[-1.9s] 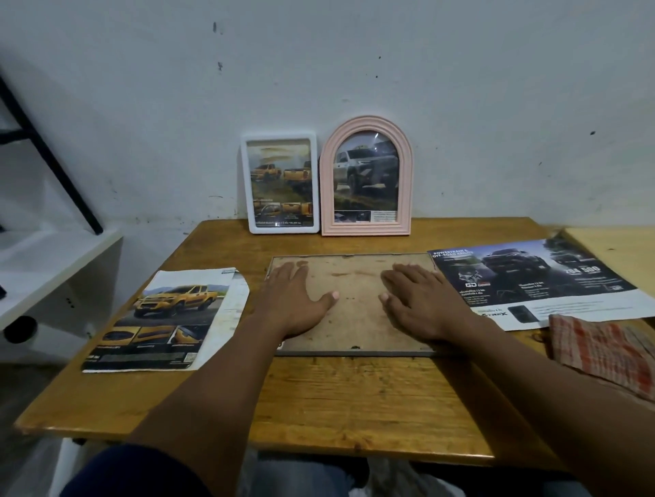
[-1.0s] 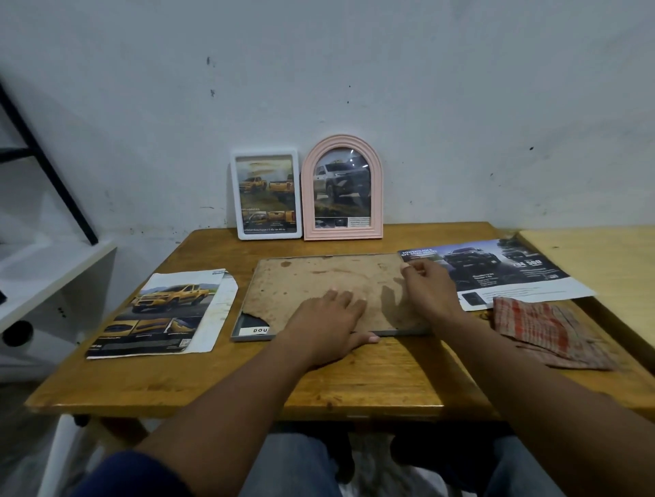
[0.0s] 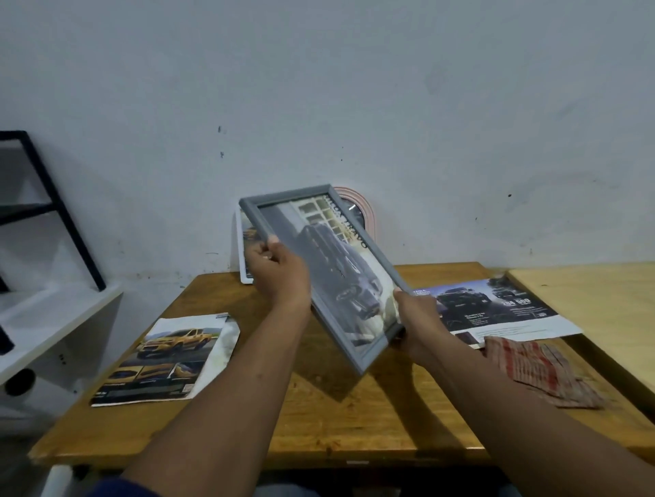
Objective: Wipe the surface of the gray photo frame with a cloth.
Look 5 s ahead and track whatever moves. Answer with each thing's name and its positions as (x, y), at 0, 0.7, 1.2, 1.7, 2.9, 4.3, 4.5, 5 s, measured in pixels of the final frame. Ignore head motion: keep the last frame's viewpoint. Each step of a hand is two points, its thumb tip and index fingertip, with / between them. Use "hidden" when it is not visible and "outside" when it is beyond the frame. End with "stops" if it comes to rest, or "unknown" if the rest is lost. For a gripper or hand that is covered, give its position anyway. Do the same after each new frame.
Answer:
gray photo frame: (330, 272) (358, 340) (369, 355) (360, 358) stops
red checked cloth: (540, 369) (540, 369) (540, 369) (540, 369) (313, 340) (341, 337) (311, 353) (404, 349)
left hand: (268, 238)/(273, 242) (279, 319)/(268, 338) (298, 346)/(286, 335) (351, 363)/(334, 326) (275, 349)/(279, 327) stops
right hand: (396, 298)/(400, 301) (421, 301)/(422, 293) (417, 327)/(416, 322) (456, 341)/(459, 324) (301, 324)/(296, 312) (298, 352)/(320, 320) (296, 366)/(290, 338) (361, 359)/(389, 330)

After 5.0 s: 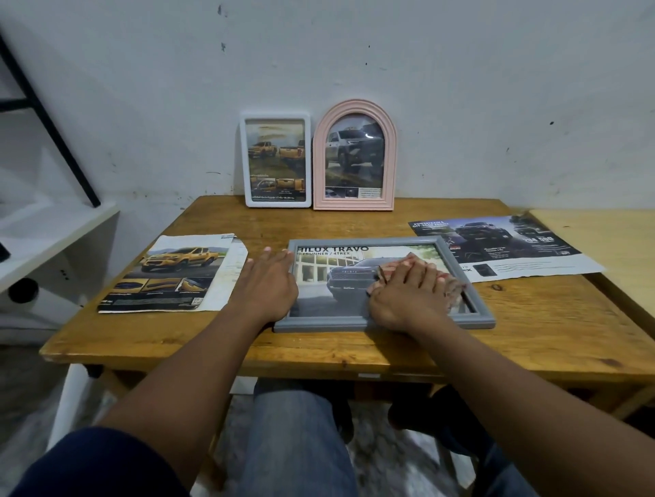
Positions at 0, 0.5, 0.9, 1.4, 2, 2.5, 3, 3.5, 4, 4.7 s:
red checked cloth: (418, 279) (342, 296) (432, 290) (350, 311) (520, 244) (441, 260) (478, 318) (320, 209) (349, 244) (362, 229)
left hand: (287, 271)/(290, 249) (288, 271)/(293, 249) (291, 270)/(294, 250) (291, 270)/(294, 251) (362, 256)/(355, 229) (426, 277)/(419, 251) (427, 275)/(418, 249) (295, 262)/(284, 255) (310, 265)/(316, 238) (306, 266)/(300, 250)
right hand: (376, 284)/(406, 257) (349, 311)/(322, 290) (395, 309)/(422, 277) (354, 330)/(334, 303) (528, 221)/(505, 222) (454, 269)/(438, 254) (497, 324)/(478, 317) (328, 220)/(316, 211) (362, 257)/(346, 233) (358, 216)/(354, 228)

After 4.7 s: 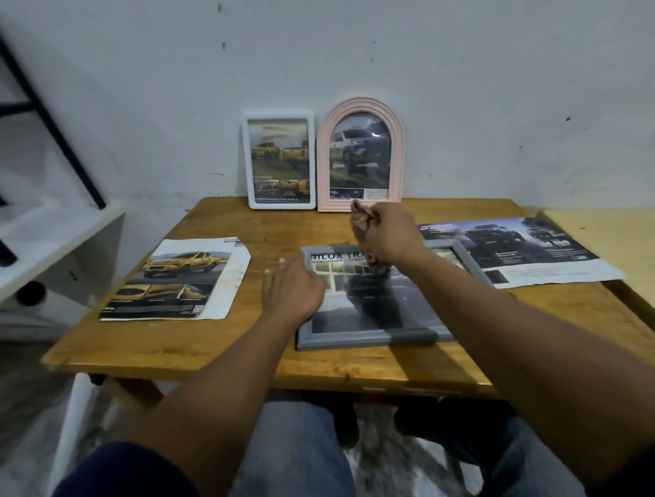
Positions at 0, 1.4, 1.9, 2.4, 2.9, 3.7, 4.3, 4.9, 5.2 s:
gray photo frame: (391, 291) (403, 286) (400, 289) (400, 289) (400, 289) (399, 248) (484, 166) (482, 164) (475, 165)
red checked cloth: (366, 234) (338, 326) (388, 317) (468, 309) (533, 291) (549, 313) stops
left hand: (309, 272)/(302, 255) (322, 267)/(308, 242) (356, 279)/(341, 250) (357, 277)/(349, 254) (341, 265)/(321, 243) (304, 226)/(295, 207) (398, 152)/(389, 141) (423, 160)/(409, 131) (427, 169)/(408, 133)
right hand: (362, 221)/(358, 232) (359, 377)/(327, 329) (387, 341)/(380, 307) (484, 327)/(471, 288) (540, 301)/(544, 298) (484, 241)/(488, 243) (573, 159)/(574, 172) (547, 164)/(546, 168) (541, 162)/(548, 158)

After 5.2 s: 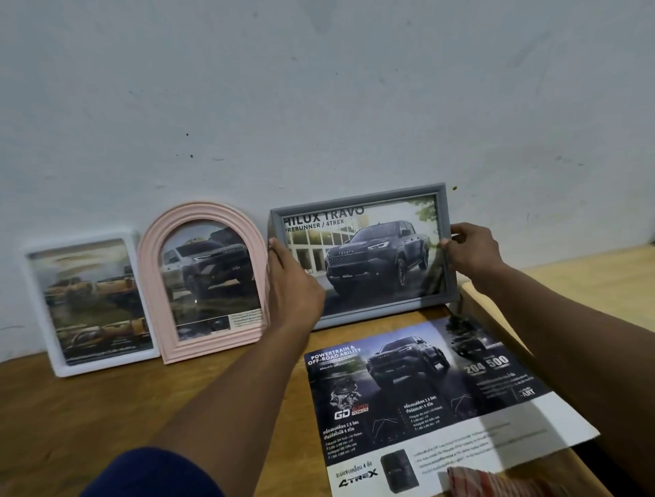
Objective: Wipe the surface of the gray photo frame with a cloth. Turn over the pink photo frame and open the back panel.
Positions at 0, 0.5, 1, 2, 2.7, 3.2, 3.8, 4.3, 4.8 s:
pink arched photo frame: (210, 281) (210, 281) (203, 281) (175, 354) outside outside outside stops
arched white truck picture with printed back: (210, 280) (210, 280) (206, 279) (197, 335) hidden hidden hidden hidden hidden
left hand: (305, 274)/(269, 234) (315, 270)/(274, 223) (176, 300)/(146, 270) (143, 348)/(126, 310) (70, 382)/(91, 335) (52, 490)/(86, 449) outside outside (142, 459)/(145, 422)
right hand: (441, 240)/(448, 231) (437, 237)/(452, 221) (254, 250)/(261, 223) (215, 259)/(232, 277) (106, 324)/(126, 334) (166, 450)/(178, 432) outside outside (186, 430)/(221, 387)

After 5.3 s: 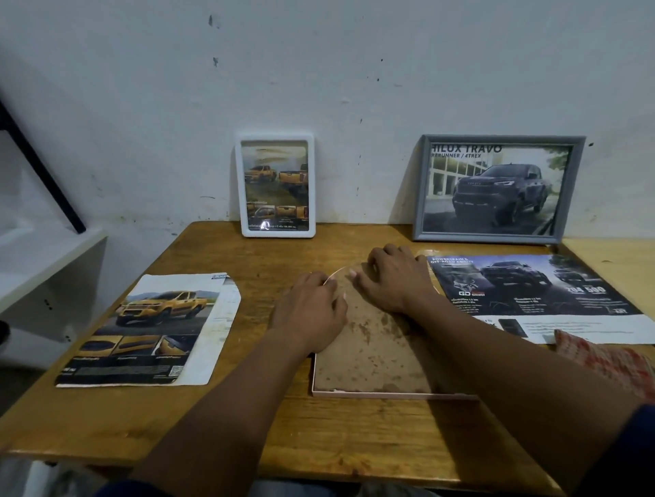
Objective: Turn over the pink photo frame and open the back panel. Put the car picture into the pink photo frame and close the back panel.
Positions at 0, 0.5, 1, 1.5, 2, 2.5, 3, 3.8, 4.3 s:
pink arched photo frame: (387, 328) (387, 328) (387, 328) (387, 328) (359, 342) (323, 303) (325, 302) (314, 305) (314, 305)
brown arched back panel: (387, 327) (385, 326) (351, 308) (370, 276) (443, 318) (448, 339) (472, 349) (466, 353) (466, 353)
arched white truck picture with printed back: hidden hidden hidden (359, 361) (351, 330) (321, 298) (324, 297) (320, 303) (317, 301)
left hand: (343, 291)/(335, 283) (339, 283)/(330, 274) (299, 251)/(293, 241) (315, 216)/(316, 214) (339, 314)/(328, 289) (299, 303)/(287, 277) (297, 302)/(287, 277) (323, 342)/(311, 292) (328, 339)/(305, 288)
right hand: (352, 270)/(370, 263) (345, 252)/(370, 254) (325, 220)/(343, 220) (420, 236)/(421, 235) (501, 281)/(487, 290) (490, 310)/(492, 297) (530, 319)/(534, 294) (343, 331)/(350, 298) (331, 312)/(355, 273)

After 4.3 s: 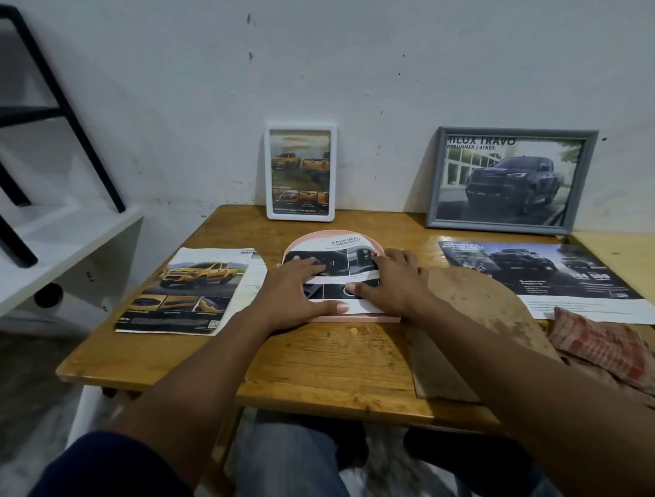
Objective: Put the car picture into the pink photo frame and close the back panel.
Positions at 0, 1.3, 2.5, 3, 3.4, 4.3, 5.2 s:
arched white truck picture with printed back: (336, 274) (597, 224) (489, 265) stops
white-backed picture with cut corners: (246, 287) (246, 287) (246, 287) (246, 287) (246, 287) (231, 283) (340, 277)
left hand: (346, 305)/(325, 263) (500, 242)/(482, 222) (410, 257)/(402, 244) (197, 292)/(179, 285) (190, 293)/(178, 276) (208, 294)/(199, 273) (316, 279)/(306, 261)
right hand: (348, 284)/(371, 252) (594, 210)/(608, 185) (429, 254)/(427, 242) (242, 276)/(249, 272) (242, 276)/(255, 262) (250, 255)/(253, 236) (377, 252)/(378, 238)

